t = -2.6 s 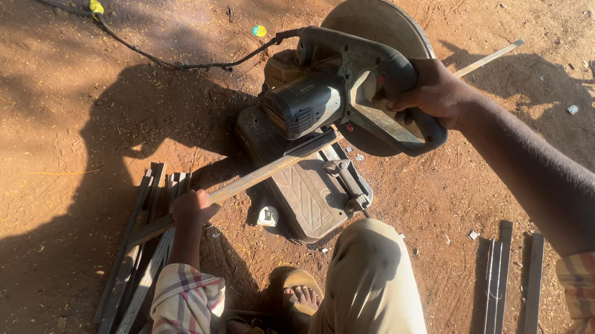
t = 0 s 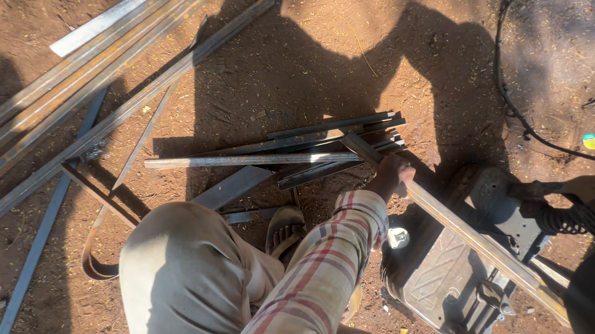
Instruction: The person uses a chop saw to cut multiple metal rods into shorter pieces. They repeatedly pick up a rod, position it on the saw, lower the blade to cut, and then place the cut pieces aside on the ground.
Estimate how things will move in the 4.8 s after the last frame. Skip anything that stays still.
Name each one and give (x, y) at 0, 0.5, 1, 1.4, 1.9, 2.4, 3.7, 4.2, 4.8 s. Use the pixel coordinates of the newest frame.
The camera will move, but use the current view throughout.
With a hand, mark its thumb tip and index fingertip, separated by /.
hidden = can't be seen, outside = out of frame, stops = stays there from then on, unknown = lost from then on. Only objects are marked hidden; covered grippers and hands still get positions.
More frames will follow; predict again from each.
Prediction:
chop saw: hidden hidden outside outside outside (594, 291) (572, 295) (578, 296) (584, 296)
square metal rod: (451, 223) (451, 222) (438, 213) (433, 211) (398, 187) (394, 182) (408, 197) (435, 207) (416, 197)
left hand: (406, 185)/(409, 177) (411, 170)/(414, 166) (402, 200)/(404, 177) (395, 194)/(393, 180) (383, 185)/(380, 158) (373, 180)/(366, 156) (400, 171)/(408, 155) (414, 170)/(429, 150) (406, 176)/(409, 158)

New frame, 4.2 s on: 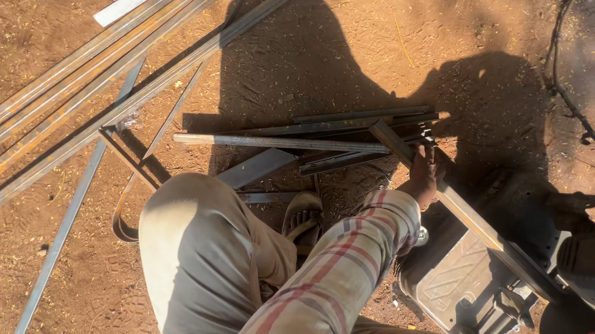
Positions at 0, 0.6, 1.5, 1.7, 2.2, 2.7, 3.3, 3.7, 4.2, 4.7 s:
chop saw: outside outside outside outside (594, 305) outside (594, 304) (592, 301) (556, 298) outside
square metal rod: (460, 209) (440, 197) (420, 181) (422, 182) (420, 181) (411, 176) (410, 178) (414, 181) (411, 182) (368, 177)
left hand: (442, 168)/(461, 148) (432, 174)/(438, 155) (417, 155)/(428, 142) (424, 152)/(435, 141) (424, 149)/(423, 142) (409, 159)/(415, 142) (403, 158)/(405, 148) (400, 161)/(396, 160) (402, 167)/(400, 164) (338, 169)/(338, 155)

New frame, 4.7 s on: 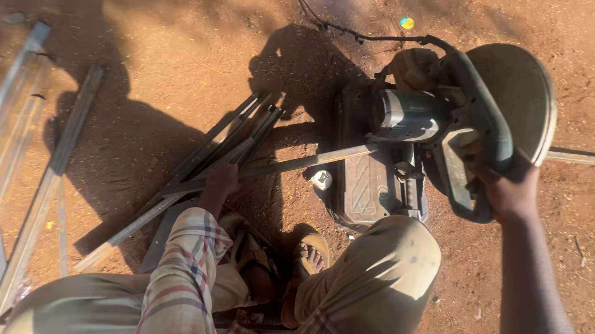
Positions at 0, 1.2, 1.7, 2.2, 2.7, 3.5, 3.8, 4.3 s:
chop saw: (437, 125) (443, 93) (434, 103) (429, 125) (428, 131) stops
square metal rod: (270, 169) (280, 183) (296, 172) (306, 160) (302, 153) (301, 156) stops
left hand: (243, 181)/(236, 171) (291, 184)/(292, 172) (296, 176)/(282, 169) (312, 161)/(301, 154) (310, 158)/(302, 141) (311, 160)/(299, 150) stops
right hand: (472, 165)/(482, 152) (504, 34)/(516, 32) (492, 35)/(500, 36) (459, 140)/(470, 120) (452, 152)/(465, 133) (453, 154)/(463, 136) stops

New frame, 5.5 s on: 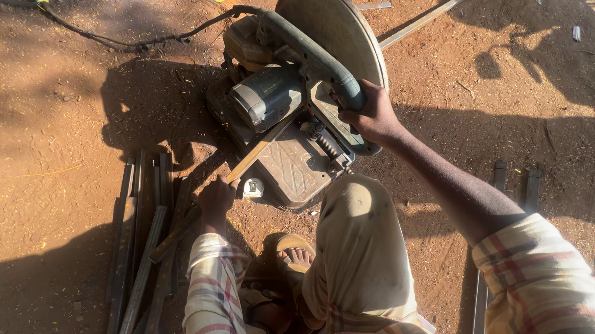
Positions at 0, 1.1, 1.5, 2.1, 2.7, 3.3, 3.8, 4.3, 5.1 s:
chop saw: (297, 97) (301, 92) (303, 89) (292, 73) (294, 73) (272, 61) (295, 42) (299, 46) (297, 76)
square metal rod: (223, 186) (233, 196) (224, 189) (218, 208) (145, 225) outside (173, 212) (210, 210) (231, 182)
left hand: (243, 174)/(223, 178) (249, 169)/(241, 196) (251, 169)/(229, 181) (242, 189)/(233, 175) (151, 238)/(133, 232) (59, 175)/(16, 179) (148, 203)/(158, 197) (207, 201)/(185, 213) (244, 176)/(225, 171)
right hand: (342, 116)/(343, 99) (357, 116)/(354, 93) (362, 114)/(360, 91) (342, 48)/(334, 22) (301, 14)/outside outside outside outside (344, 82)/(340, 57)

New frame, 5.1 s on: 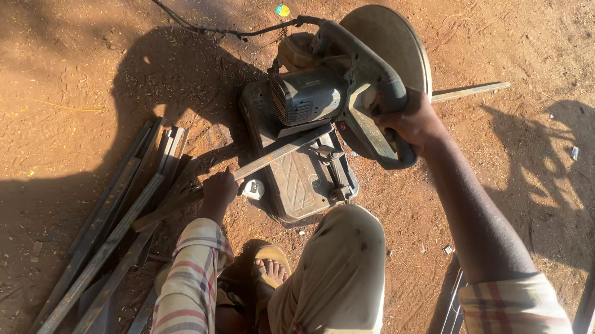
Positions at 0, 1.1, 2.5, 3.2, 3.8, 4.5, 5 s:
chop saw: (335, 102) (334, 108) (331, 110) (329, 115) (331, 116) (331, 118) (336, 109)
square metal rod: (234, 176) (236, 177) (234, 178) (231, 181) (230, 184) (234, 187) (244, 187)
left hand: (248, 175)/(232, 165) (250, 176)/(234, 163) (248, 177)/(232, 166) (252, 175)/(234, 164) (257, 176)/(240, 172) (263, 184)/(244, 184) (259, 185)/(253, 172)
right hand: (375, 122)/(378, 99) (371, 131)/(376, 111) (365, 136)/(371, 121) (366, 148)/(371, 131) (373, 152)/(377, 138) (372, 153)/(375, 132) (387, 134)/(386, 114)

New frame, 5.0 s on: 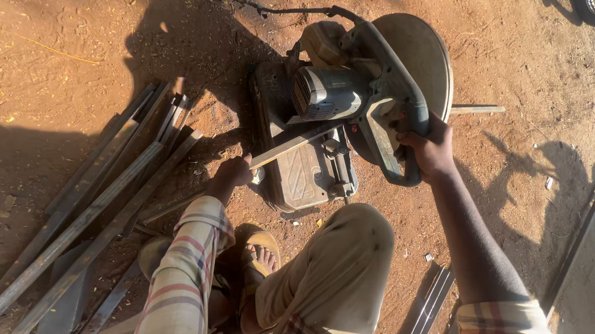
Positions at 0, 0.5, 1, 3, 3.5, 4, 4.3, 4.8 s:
chop saw: (353, 104) (347, 112) (360, 90) hidden hidden (357, 74) (363, 92) (357, 87)
square metal rod: (242, 170) (233, 179) (251, 188) (208, 174) outside outside hidden hidden
square metal rod: (113, 232) (113, 232) (113, 232) (113, 232) (113, 232) (93, 239) (180, 182) (239, 171)
left hand: (259, 170)/(253, 155) (257, 160)/(253, 160) (269, 192)/(262, 184) (210, 181)/(209, 161) outside (137, 205)/(122, 191) (195, 179)/(185, 165) (234, 177)/(213, 173)
right hand: (401, 137)/(402, 117) (384, 160)/(390, 143) (410, 87)/(408, 69) unknown

